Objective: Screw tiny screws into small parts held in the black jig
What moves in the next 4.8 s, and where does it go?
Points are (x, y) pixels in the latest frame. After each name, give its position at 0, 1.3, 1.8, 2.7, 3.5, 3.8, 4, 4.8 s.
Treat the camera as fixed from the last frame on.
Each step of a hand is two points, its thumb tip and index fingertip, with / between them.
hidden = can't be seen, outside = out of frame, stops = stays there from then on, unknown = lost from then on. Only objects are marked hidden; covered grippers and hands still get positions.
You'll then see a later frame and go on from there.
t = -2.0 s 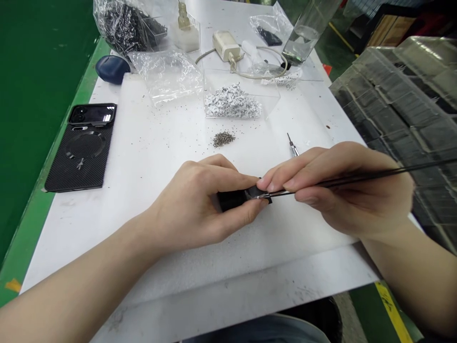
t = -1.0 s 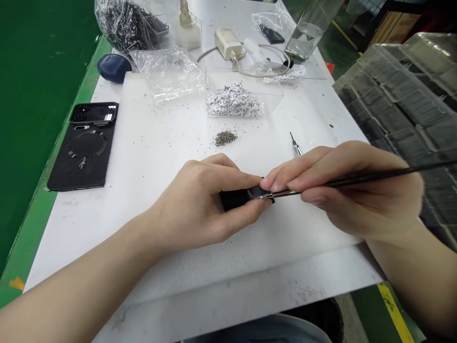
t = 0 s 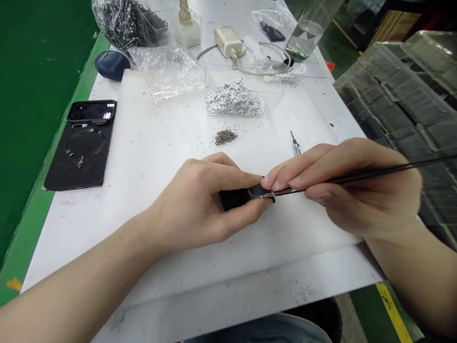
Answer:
black tweezers: (353, 175) (360, 191) (365, 172) (372, 185) (381, 178) (422, 155) (453, 95) (274, 114)
left hand: (265, 204)/(272, 205) (264, 200)/(278, 211) (264, 202)/(276, 209) (264, 203)/(277, 206) (263, 203)/(278, 206) (263, 203)/(277, 198) (262, 201)/(276, 192) (264, 204)/(272, 203)
right hand: (294, 201)/(294, 191) (289, 214)/(284, 204) (295, 200)/(299, 194) (296, 211)/(292, 206) (299, 206)/(297, 205) (330, 180)/(326, 180) (353, 109)/(343, 116) (230, 134)/(229, 138)

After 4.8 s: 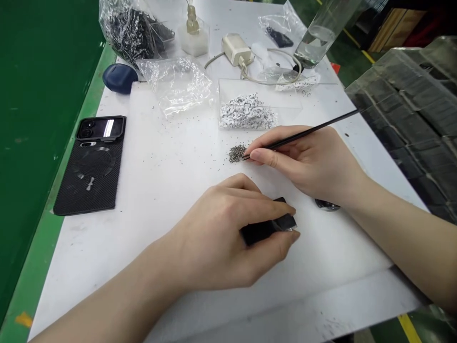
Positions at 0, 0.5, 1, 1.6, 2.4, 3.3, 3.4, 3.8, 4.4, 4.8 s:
black tweezers: (300, 134) (309, 127) (450, 203) (424, 215) (415, 223) (421, 222) (421, 221) (416, 216) (421, 217) (420, 218)
left hand: (294, 235)/(301, 233) (291, 235)/(300, 230) (296, 235)/(311, 237) (294, 234)/(296, 233) (294, 233)/(302, 237) (297, 235)/(312, 245) (298, 235)/(310, 244) (299, 237)/(305, 241) (298, 237)/(306, 239) (299, 233)/(302, 235)
right hand: (249, 153)/(247, 157) (253, 147)/(253, 151) (361, 217)/(359, 209) (337, 231)/(344, 221) (332, 235)/(342, 227) (335, 235)/(346, 231) (334, 233)/(344, 228) (329, 229)/(342, 223) (337, 231)/(345, 223) (338, 231)/(345, 224)

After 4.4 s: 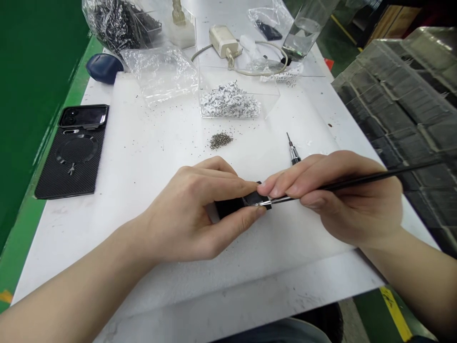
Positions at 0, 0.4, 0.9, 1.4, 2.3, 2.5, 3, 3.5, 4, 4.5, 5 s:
black tweezers: (353, 181) (352, 181) (351, 183) (350, 181) (348, 182) (349, 182) (352, 186) (356, 192) (367, 190) (381, 181) (345, 121)
left hand: (263, 214)/(270, 215) (264, 210)/(268, 213) (263, 212)/(268, 212) (262, 210)/(263, 210) (262, 212)/(259, 219) (264, 214)/(258, 221) (264, 212)/(256, 221) (263, 212)/(257, 224) (263, 211)/(267, 218) (261, 211)/(275, 214) (255, 206)/(271, 192)
right hand: (293, 204)/(293, 193) (293, 204)/(293, 193) (291, 208)/(290, 195) (292, 204)/(292, 193) (294, 204)/(292, 193) (295, 202)/(292, 193) (293, 208)/(290, 197) (290, 215)/(287, 202) (285, 209)/(285, 215) (284, 207)/(287, 208) (290, 145)/(288, 153)

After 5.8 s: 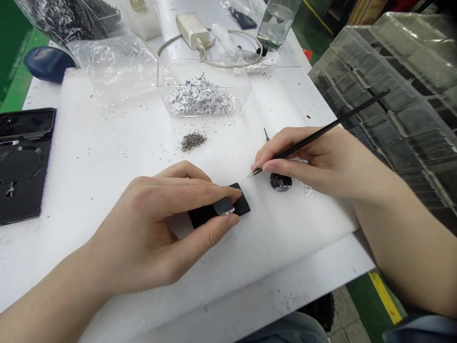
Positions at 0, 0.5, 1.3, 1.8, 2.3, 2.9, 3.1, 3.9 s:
black tweezers: (318, 133) (342, 128) (333, 194) (329, 193) (327, 190) (327, 193) (332, 196) (321, 176)
left hand: (232, 219)/(251, 198) (232, 219)/(251, 199) (233, 220)/(242, 222) (233, 221)/(241, 226) (235, 222)/(239, 230) (234, 220)/(234, 232) (234, 222)/(229, 234) (231, 221)/(246, 206)
right hand: (261, 168)/(259, 171) (270, 166)/(267, 168) (261, 226)/(253, 222) (261, 226)/(255, 215) (265, 219)/(257, 213) (262, 224)/(253, 219) (260, 227)/(248, 226) (263, 181)/(256, 181)

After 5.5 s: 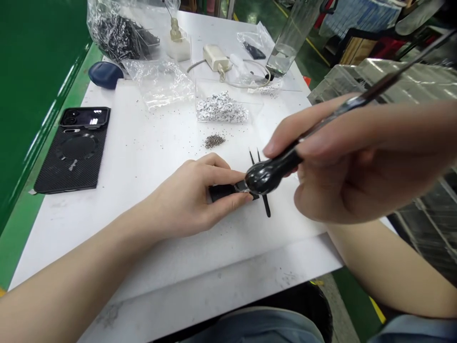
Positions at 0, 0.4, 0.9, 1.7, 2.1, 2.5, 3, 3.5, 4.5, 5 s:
screwdriver with black bulb handle: hidden hidden hidden (320, 136) (300, 139) (279, 168) (276, 177) stops
tiny white plastic part: hidden hidden hidden hidden hidden hidden hidden hidden (255, 161) (236, 181)
left hand: (246, 197)/(251, 202) (246, 198)/(252, 200) (247, 197)/(255, 200) (245, 198)/(253, 199) (246, 195)/(251, 194) (238, 182)/(248, 186) (226, 87)/(225, 74) (227, 118)/(235, 112) (243, 188)/(246, 173) (247, 188)/(246, 185)

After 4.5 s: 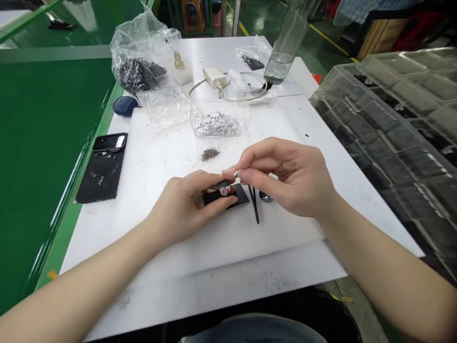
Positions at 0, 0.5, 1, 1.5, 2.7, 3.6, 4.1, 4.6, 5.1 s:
black tweezers: (253, 195) (253, 195) (253, 195) (255, 192) (243, 143) (245, 144) (274, 137) (277, 156) (272, 160)
tiny white plastic part: (236, 174) (223, 191) (233, 198) stops
tiny metal screw: hidden hidden hidden hidden hidden (211, 155) (226, 161) (223, 184) (222, 186)
left hand: (231, 197)/(236, 183) (233, 198)/(235, 195) (234, 204)/(245, 194) (232, 206)/(243, 197) (235, 217)/(243, 220) (234, 213)/(244, 211) (227, 195)/(236, 181) (226, 193)/(234, 189) (226, 193)/(233, 191)
right hand: (239, 175)/(238, 171) (230, 190)/(226, 195) (242, 178)/(247, 175) (246, 178)/(239, 174) (218, 154)/(214, 151) (218, 153)/(216, 152) (250, 150)/(242, 149) (242, 182)/(231, 179) (240, 186)/(229, 181)

